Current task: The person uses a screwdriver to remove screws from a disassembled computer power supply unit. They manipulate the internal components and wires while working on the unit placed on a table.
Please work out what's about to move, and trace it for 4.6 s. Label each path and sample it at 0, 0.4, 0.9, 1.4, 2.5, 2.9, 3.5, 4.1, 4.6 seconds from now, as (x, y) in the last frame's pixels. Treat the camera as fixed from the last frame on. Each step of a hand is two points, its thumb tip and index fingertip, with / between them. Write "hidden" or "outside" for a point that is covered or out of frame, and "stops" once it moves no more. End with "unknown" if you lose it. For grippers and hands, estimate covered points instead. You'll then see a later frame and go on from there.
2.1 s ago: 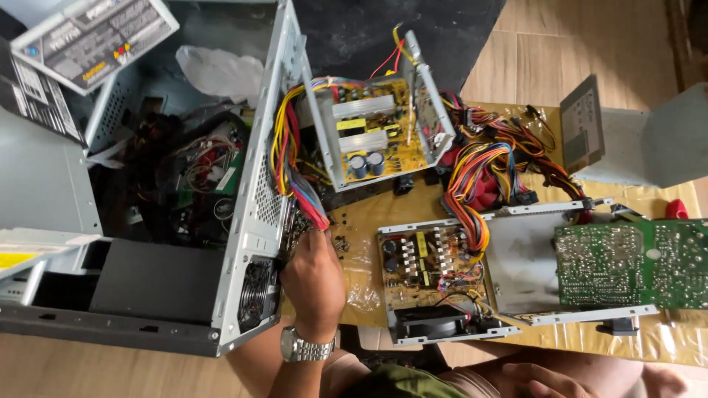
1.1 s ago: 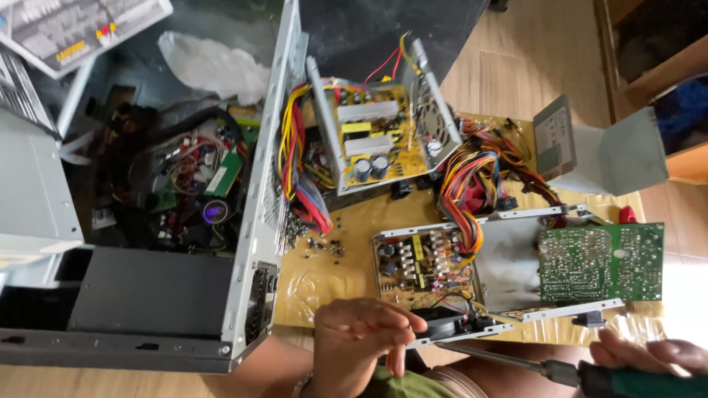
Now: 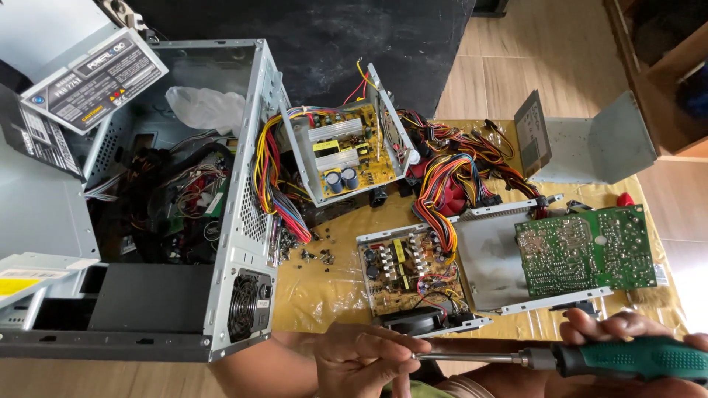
green-handled screwdriver: (564, 358) (537, 336) (521, 316) (521, 291) (363, 232) (356, 237) (330, 233) (317, 249) (336, 235)
small silver screw: (415, 356) (397, 354) (388, 347) (361, 295) hidden hidden hidden hidden hidden
left hand: (412, 364)/(407, 356) (391, 371)/(391, 357) (391, 353)/(385, 339) (351, 298)/(345, 279) (356, 278)/(342, 260) (356, 279)/(342, 261) (360, 281)/(343, 265) (338, 258)/(327, 232) (345, 252)/(346, 227)
right hand: (687, 389)/(690, 332) (643, 339)/(631, 305) (575, 320)/(598, 269) (588, 303)/(617, 265) (384, 247)/(392, 204) (378, 253)/(380, 212) (349, 244)/(342, 203) (321, 258)/(294, 219) (319, 250)/(308, 209)

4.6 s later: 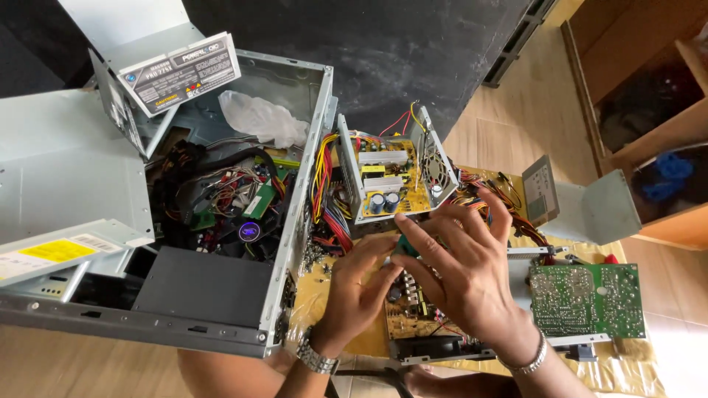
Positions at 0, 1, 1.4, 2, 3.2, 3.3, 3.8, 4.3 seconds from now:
left hand: (405, 265)/(406, 242) (405, 261)/(404, 239) (398, 254)/(410, 238) (412, 270)/(414, 246) (404, 265)/(405, 247) (399, 263)/(403, 236) (370, 298)/(368, 261) (337, 306)/(341, 291)
right hand: (394, 258)/(398, 217) (401, 258)/(396, 218) (408, 253)/(402, 212) (392, 264)/(394, 225) (395, 264)/(388, 229) (389, 254)/(398, 220) (384, 267)/(387, 223) (382, 251)/(398, 264)

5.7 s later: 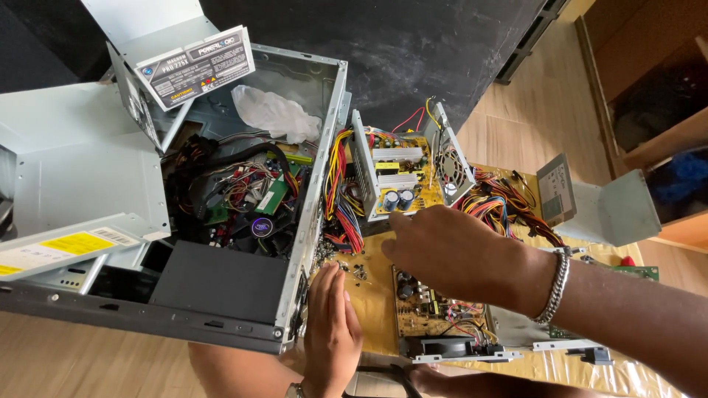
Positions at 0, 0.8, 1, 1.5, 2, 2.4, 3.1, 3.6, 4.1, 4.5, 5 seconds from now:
green-handled screwdriver: hidden hidden hidden (431, 268) (422, 282) (390, 267) (425, 288) (501, 330) (553, 344) (559, 345) (542, 345)
small silver screw: hidden hidden hidden hidden hidden hidden (346, 273) (388, 294) (434, 316) (440, 323) (442, 328)
left hand: (343, 296)/(342, 273) (340, 303)/(346, 289) (341, 303)/(346, 290) (345, 301)/(348, 287) (357, 297)/(353, 287) (354, 296)/(350, 285) (355, 295)/(338, 271) (398, 308)/(394, 296) (427, 324)/(428, 309) (437, 329)/(439, 314) (437, 335)/(440, 316)
right hand: (425, 252)/(406, 256) (408, 257)/(417, 269) (416, 254)/(421, 267) (456, 267)/(461, 282) (427, 293)/(430, 280) (392, 273)/(397, 274) (432, 305)/(433, 283) (512, 341)/(538, 312) (598, 357)/(636, 347) (609, 367)/(644, 341) (581, 351)/(642, 337)

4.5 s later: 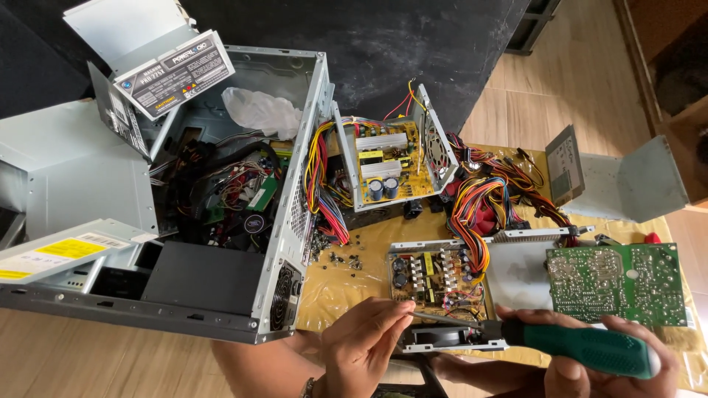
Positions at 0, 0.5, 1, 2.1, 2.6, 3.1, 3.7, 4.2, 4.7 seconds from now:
green-handled screwdriver: (522, 333) (519, 333) (512, 321) (441, 306) (400, 310) (404, 310) (411, 308) (410, 302) (405, 303)
left hand: (409, 319)/(408, 303) (412, 325)/(411, 306) (410, 325)/(408, 303) (387, 321)/(388, 303) (388, 339)/(389, 290) (404, 322)/(407, 298) (402, 312)/(422, 288) (403, 309)/(416, 284) (399, 315)/(417, 292)
right hand: (569, 356)/(614, 327) (558, 339)/(627, 322) (558, 322)/(617, 313) (454, 323)/(492, 290) (411, 356)/(408, 310) (407, 346)/(406, 299) (404, 328)/(408, 282) (407, 326)/(406, 280) (417, 324)/(403, 295)

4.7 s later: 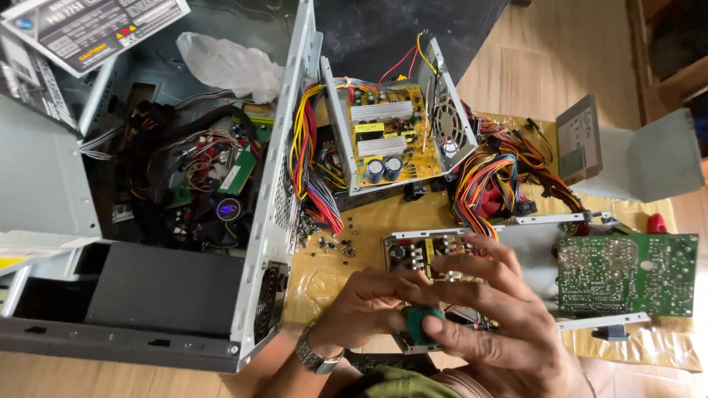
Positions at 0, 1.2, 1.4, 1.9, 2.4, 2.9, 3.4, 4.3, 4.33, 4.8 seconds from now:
green-handled screwdriver: (418, 323) (438, 319) (426, 323) (418, 311) (418, 320) (416, 324) (423, 322) (426, 326) (426, 326) (437, 314)
left hand: (408, 330)/(427, 301) (421, 327)/(438, 292) (417, 328)/(430, 298) (413, 321)/(433, 289) (410, 317)/(423, 298) (405, 315)/(423, 285) (409, 322)/(429, 304) (412, 335)/(435, 304) (413, 337)/(433, 301) (379, 333)/(374, 300)
right hand: (438, 358)/(423, 326) (440, 353)/(430, 309) (441, 357)/(426, 302) (421, 344)/(425, 295) (421, 350)/(419, 308) (423, 360)/(414, 320) (399, 368)/(434, 316) (387, 379)/(438, 321) (389, 379)/(439, 316) (445, 334)/(512, 301)

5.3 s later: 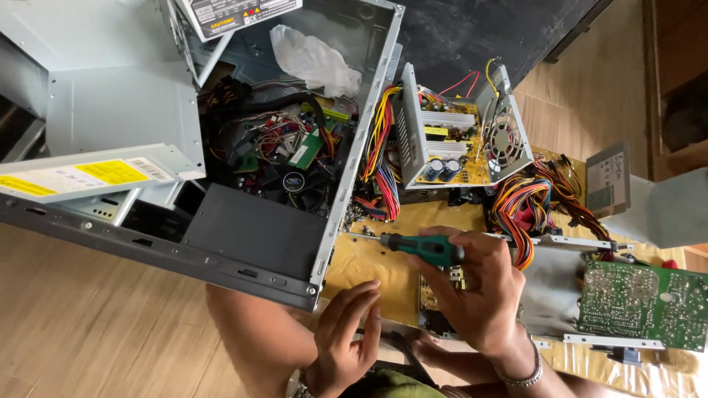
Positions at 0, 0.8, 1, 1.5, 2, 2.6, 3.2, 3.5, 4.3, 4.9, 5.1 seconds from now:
green-handled screwdriver: (407, 244) (444, 256) (466, 255) (509, 274) (543, 304) (548, 308) (533, 307) (551, 316) (565, 320) (672, 348) (669, 358)
open power supply with brown circuit board and black fan: (447, 290) (447, 290) (447, 290) (447, 290) (447, 290) (447, 290) (447, 290) (447, 290) (447, 290) (447, 281) (428, 281)
small silver screw: hidden (363, 247) (381, 246) (412, 260) (419, 263) (424, 265) (423, 268) (436, 279) (463, 297) (543, 279) (539, 296)
left hand: (375, 307)/(378, 291) (365, 292)/(361, 272) (376, 275)/(363, 251) (412, 272)/(411, 258) (409, 268)/(409, 255) (416, 271)/(411, 257) (419, 274)/(412, 263) (431, 284)/(428, 270) (456, 308)/(452, 286) (465, 334)/(477, 323) (433, 327)/(445, 318)
right hand: (415, 261)/(455, 244) (462, 276)/(511, 259) (490, 270)/(538, 261) (538, 295)/(595, 284) (581, 331)/(653, 325) (581, 336)/(652, 335) (570, 331)/(610, 329) (590, 337)/(641, 334) (615, 337)/(648, 329) outside outside

